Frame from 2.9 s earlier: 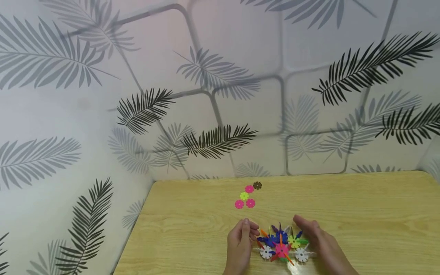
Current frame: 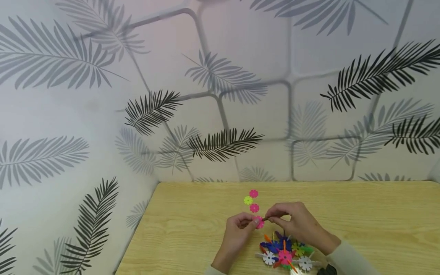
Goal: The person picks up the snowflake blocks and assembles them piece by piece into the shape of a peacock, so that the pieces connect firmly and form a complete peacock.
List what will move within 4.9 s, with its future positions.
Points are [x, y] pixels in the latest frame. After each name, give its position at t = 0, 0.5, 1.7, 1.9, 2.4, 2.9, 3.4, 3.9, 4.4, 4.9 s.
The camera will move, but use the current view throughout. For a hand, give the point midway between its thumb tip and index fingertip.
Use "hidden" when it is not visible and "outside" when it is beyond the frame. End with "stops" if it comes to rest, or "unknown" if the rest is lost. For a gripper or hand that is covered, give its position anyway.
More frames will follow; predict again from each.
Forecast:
brown snowflake block: [266, 218] [260, 214] [247, 207] [246, 207] [250, 210] [251, 210] [245, 211] [247, 211] [246, 211] [248, 203]
pink snowflake block: [258, 222] [253, 220] [249, 215] [250, 216] [254, 219] [253, 219] [250, 219] [252, 219] [252, 218] [253, 210]
pink snowflake block: [254, 208] [254, 208] [263, 218] [260, 219] [261, 222] [260, 223] [257, 222] [259, 221] [260, 218] [260, 211]
pink snowflake block: [254, 194] [254, 194] [254, 194] [254, 194] [254, 194] [254, 194] [254, 194] [256, 197] [260, 199] [266, 208]
left hand: [257, 213] [252, 210] [246, 208] [247, 209] [252, 213] [252, 212] [248, 211] [249, 210] [250, 211] [250, 202]
right hand: [264, 212] [256, 209] [261, 215] [259, 217] [260, 221] [259, 221] [256, 193] [255, 193] [261, 195] [265, 205]

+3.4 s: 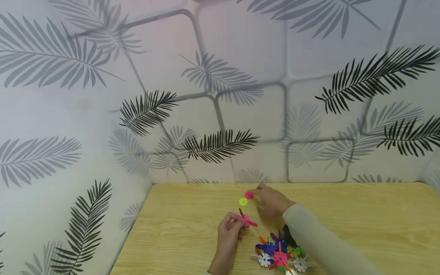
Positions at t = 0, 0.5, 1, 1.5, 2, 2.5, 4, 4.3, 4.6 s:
brown snowflake block: [241, 212] [243, 212] [242, 213] [244, 204] [251, 200] [255, 206] [252, 213] stops
pink snowflake block: [245, 221] [248, 221] [248, 220] [249, 212] [259, 206] [264, 212] stops
pink snowflake block: [253, 224] [255, 223] [256, 220] [256, 213] [267, 205] [270, 212] [267, 209] stops
pink snowflake block: [249, 196] [252, 199] [256, 201] [262, 209] [266, 213] [266, 219] stops
left hand: [243, 212] [245, 212] [246, 212] [246, 204] [255, 199] [259, 207] [262, 211] [260, 209] [258, 208]
right hand: [252, 195] [251, 195] [257, 197] [261, 206] [265, 211] [265, 218] stops

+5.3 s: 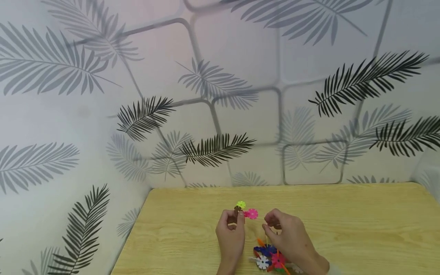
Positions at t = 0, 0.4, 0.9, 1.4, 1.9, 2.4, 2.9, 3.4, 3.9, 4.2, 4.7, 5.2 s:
brown snowflake block: [238, 209] [233, 207] [231, 207] [233, 208] [238, 209] [238, 210] [241, 211] [242, 212] [245, 213] [249, 215] [254, 217] [259, 219]
pink snowflake block: [244, 214] [239, 212] [237, 212] [237, 214] [242, 215] [243, 216] [246, 218] [247, 219] [250, 220] [253, 222] [256, 225] [260, 229]
pink snowflake block: [252, 214] [246, 212] [243, 214] [244, 216] [248, 219] [249, 220] [252, 222] [253, 223] [256, 224] [259, 226] [263, 231] [266, 235]
yellow snowflake block: [241, 205] [241, 205] [241, 205] [243, 208] [252, 216] [261, 225] [267, 226] [273, 228] [273, 229] [270, 220] stops
left hand: [242, 206] [236, 204] [233, 204] [234, 205] [238, 205] [239, 206] [241, 207] [242, 208] [245, 209] [248, 210] [251, 211] [256, 213]
right hand: [260, 218] [250, 202] [239, 198] [243, 204] [250, 212] [258, 219] [261, 220] [271, 221] [271, 219] [268, 213] stops

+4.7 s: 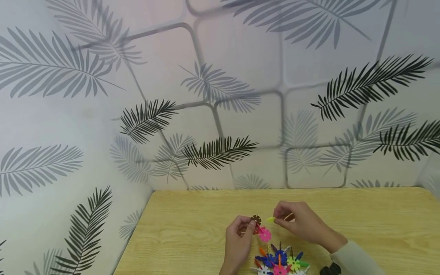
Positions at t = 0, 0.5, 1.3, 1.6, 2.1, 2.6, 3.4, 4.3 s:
brown snowflake block: [256, 221] [261, 223] [263, 228] [264, 229] [265, 230] [266, 232] [267, 230] [271, 233]
pink snowflake block: [258, 229] [262, 233] [264, 237] [266, 239] [266, 239] [267, 240] [270, 239] [272, 243]
pink snowflake block: [265, 235] [269, 239] [269, 246] [269, 247] [270, 248] [270, 250] [273, 249] [275, 253]
yellow snowflake block: [271, 219] [271, 222] [270, 226] [270, 228] [271, 229] [270, 231] [275, 230] [277, 235]
left hand: [254, 214] [258, 217] [261, 220] [262, 222] [263, 223] [264, 224] [264, 222] [269, 226]
right hand: [271, 214] [271, 216] [270, 222] [271, 225] [271, 225] [271, 227] [275, 226] [278, 231]

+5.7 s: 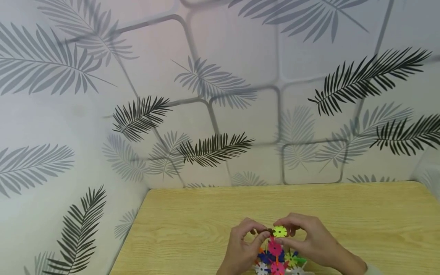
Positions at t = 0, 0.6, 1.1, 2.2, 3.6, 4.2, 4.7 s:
brown snowflake block: [269, 231] [267, 230] [269, 230] [270, 230] [262, 224] stops
pink snowflake block: [272, 239] [269, 236] [272, 238] [273, 237] [265, 232] stops
pink snowflake block: [275, 248] [272, 245] [275, 246] [277, 244] [268, 241] stops
yellow snowflake block: [280, 232] [285, 229] [283, 229] [279, 231] [270, 224] stops
left hand: [267, 224] [264, 222] [266, 222] [269, 224] [260, 219] stops
right hand: [272, 225] [277, 223] [277, 221] [279, 218] [278, 218] [271, 241] [273, 248]

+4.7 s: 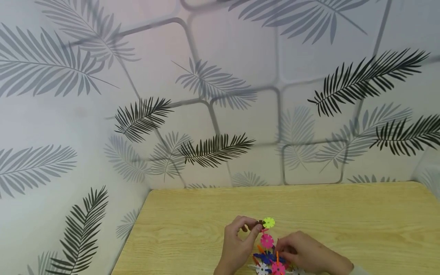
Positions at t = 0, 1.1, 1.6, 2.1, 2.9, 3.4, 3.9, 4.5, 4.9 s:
multicolored snowflake block assembly: [278, 262] [278, 262] [278, 261] [278, 261] [283, 250] stops
brown snowflake block: [262, 222] [262, 223] [261, 223] [261, 222] [252, 218] [257, 226] [265, 233] [267, 234] [268, 236]
pink snowflake block: [264, 231] [264, 232] [264, 231] [263, 231] [256, 227] [258, 232] hidden hidden hidden
pink snowflake block: [267, 241] [267, 242] [267, 241] [266, 240] [260, 235] [261, 241] [266, 246] [269, 247] [269, 249]
yellow snowflake block: [269, 222] [269, 223] [269, 223] [268, 222] [259, 217] [264, 226] [273, 236] [275, 237] [276, 239]
left hand: [260, 218] [260, 218] [259, 218] [258, 218] [251, 214] [256, 220] [263, 226] [265, 227] [266, 228]
right hand: [274, 248] [272, 235] [269, 235] [270, 235] [279, 230] stops

